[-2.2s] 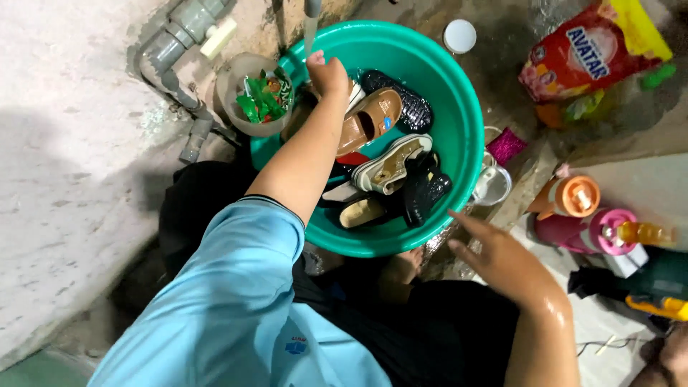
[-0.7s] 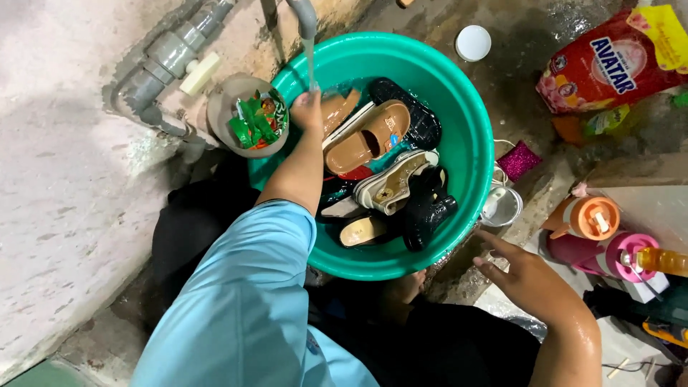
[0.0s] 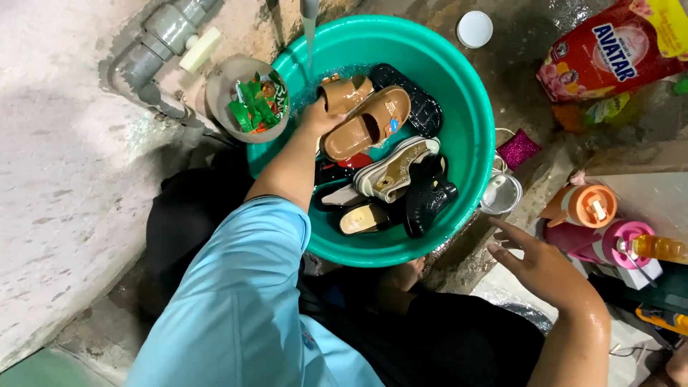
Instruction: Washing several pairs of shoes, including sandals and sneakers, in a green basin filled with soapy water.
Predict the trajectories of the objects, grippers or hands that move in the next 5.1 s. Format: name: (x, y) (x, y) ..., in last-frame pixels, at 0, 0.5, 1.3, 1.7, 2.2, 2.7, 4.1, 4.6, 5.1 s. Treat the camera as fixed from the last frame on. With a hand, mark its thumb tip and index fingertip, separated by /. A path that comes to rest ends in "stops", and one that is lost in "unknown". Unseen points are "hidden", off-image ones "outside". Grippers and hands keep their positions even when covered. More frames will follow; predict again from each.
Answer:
tan slide sandal with gold charm: (339, 99) (333, 94) (334, 85) (339, 87) (339, 85) (346, 74) (337, 90) (332, 93) (331, 91)
left hand: (347, 113)/(329, 107) (337, 107)/(326, 103) (323, 88)/(303, 89) (328, 88)/(313, 80) (332, 111)/(312, 83) (334, 97)/(328, 70) (311, 99)/(290, 103) (297, 108)/(300, 118) (303, 111)/(303, 106)
right hand: (490, 246)/(484, 218) (490, 234)/(489, 209) (493, 232)/(492, 209) (496, 233)/(491, 209) (500, 234)/(496, 211) (509, 234)/(507, 210) (515, 253)/(514, 223) (516, 247)/(512, 220) (511, 248)/(510, 222)

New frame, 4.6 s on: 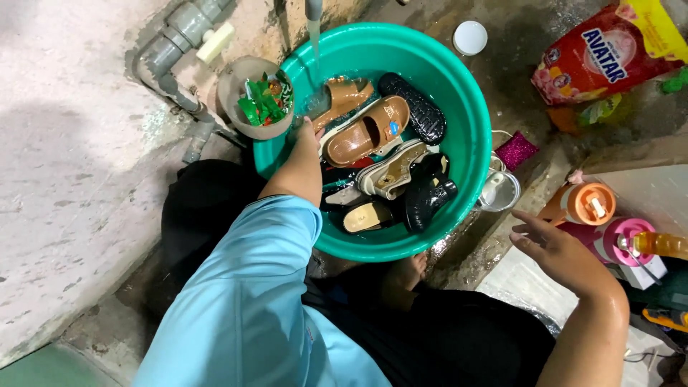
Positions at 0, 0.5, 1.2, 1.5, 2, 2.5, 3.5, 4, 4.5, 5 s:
tan slide sandal with gold charm: (337, 101) (334, 101) (330, 79) (325, 86) (321, 69) (317, 49) (319, 50) (345, 53) (345, 95) (345, 116)
left hand: (304, 115)/(306, 126) (309, 119)/(309, 115) (325, 68)/(303, 62) (309, 70)/(294, 73) (306, 46)/(289, 44) (297, 26)/(275, 23) (287, 11)/outside (307, 41)/(288, 46) (313, 112)/(297, 115) (367, 126)/(351, 103)

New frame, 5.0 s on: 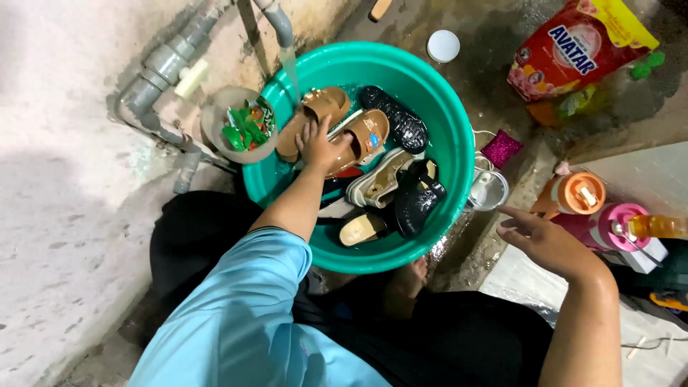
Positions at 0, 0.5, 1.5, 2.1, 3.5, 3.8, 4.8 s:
tan slide sandal with blue sticker: (355, 142) (358, 147) (362, 150) (349, 126) (337, 107) (329, 100) (333, 111)
tan and white high-top sneaker: (332, 129) (332, 129) (332, 129) (332, 129) (332, 129) (360, 129) (372, 153)
left hand: (348, 135)/(330, 114) (355, 160)/(339, 128) (355, 138)/(338, 135) (336, 122)/(331, 133) (340, 147)/(343, 130) (338, 141)/(348, 122) (368, 148)/(372, 139)
right hand: (497, 228)/(496, 208) (493, 227)/(490, 203) (501, 231)/(498, 208) (514, 233)/(509, 211) (505, 227)/(503, 208) (505, 222)/(504, 204) (507, 220)/(505, 201)

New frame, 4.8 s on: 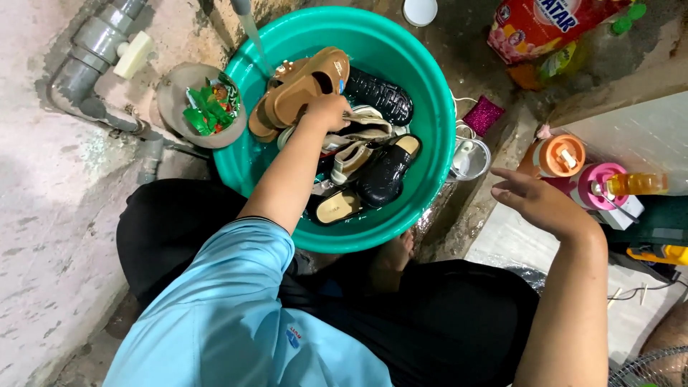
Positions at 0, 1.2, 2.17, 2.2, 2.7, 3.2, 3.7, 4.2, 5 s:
tan slide sandal with gold charm: (268, 108) (278, 103) (290, 92) (290, 92) (300, 87) (313, 102) (282, 111) (292, 94) (294, 88)
tan slide sandal with blue sticker: (308, 86) (331, 94) (332, 90) (335, 92) (332, 103) (343, 100) (318, 101) (313, 96) (312, 96)
left hand: (348, 123)/(352, 114) (319, 111)/(318, 89) (321, 111)/(317, 91) (322, 111)/(318, 90) (321, 90)/(279, 62) (351, 122)/(333, 85) (323, 108)/(316, 86) (322, 116)/(312, 81) (302, 118)/(304, 74)

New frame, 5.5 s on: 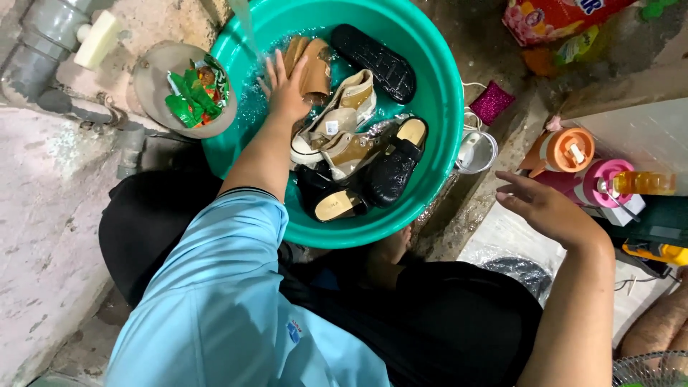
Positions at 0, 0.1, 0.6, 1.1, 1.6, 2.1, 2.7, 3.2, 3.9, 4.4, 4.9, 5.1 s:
tan slide sandal with gold charm: (292, 67) (289, 66) (283, 76) (288, 71) (285, 69) (289, 66) (289, 54) (278, 53) (282, 61) (281, 61) (278, 59) (284, 62)
tan slide sandal with blue sticker: (312, 75) (309, 76) (308, 78) (312, 76) (308, 73) (308, 76) (307, 76) (288, 85) (295, 91) (293, 91) (289, 82) (293, 81)
left hand: (307, 104)/(303, 54) (309, 103)/(293, 56) (299, 106)/(285, 63) (300, 112)/(289, 62) (298, 106)/(285, 58) (283, 99)/(288, 55) (303, 105)/(285, 53) (292, 103)/(270, 57) (297, 107)/(275, 67) (291, 109)/(271, 66) (285, 104)/(265, 59) (283, 108)/(267, 65)
right hand: (496, 194)/(493, 172) (496, 194)/(493, 173) (496, 191)/(492, 171) (494, 187)/(491, 167) (494, 186)/(491, 165) (544, 190)/(540, 169) (476, 298)/(488, 297) (475, 312)/(484, 316) (470, 328)/(477, 345) (450, 314)/(464, 315) (483, 303)/(494, 297) (523, 301)/(536, 295)

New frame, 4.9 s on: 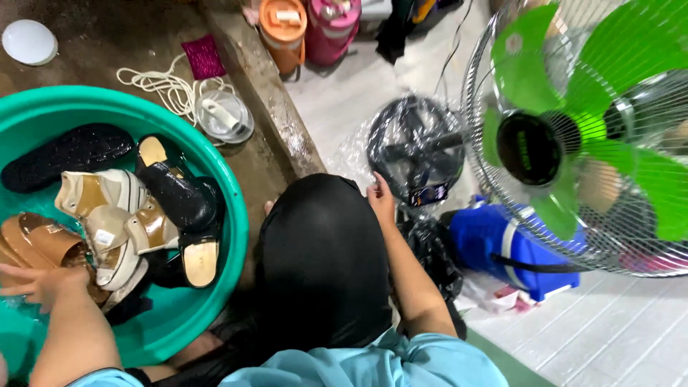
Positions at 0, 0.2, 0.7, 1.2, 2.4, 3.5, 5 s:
tan slide sandal with gold charm: (19, 249) (28, 245) outside (15, 313) (15, 313) (15, 313) (14, 280)
tan slide sandal with blue sticker: (54, 249) (56, 245) (34, 251) (48, 283) (48, 283) (48, 283) (53, 253)
left hand: (81, 262)/outside (82, 267)/(9, 269) (71, 253)/outside outside outside outside (74, 249)/(9, 268)
right hand: (370, 188)/(375, 174) (364, 169)/(369, 152) (347, 180)/(349, 154) (313, 161)/(292, 148) (167, 279)/(116, 243) (180, 270)/(147, 236) (190, 262)/(163, 235)

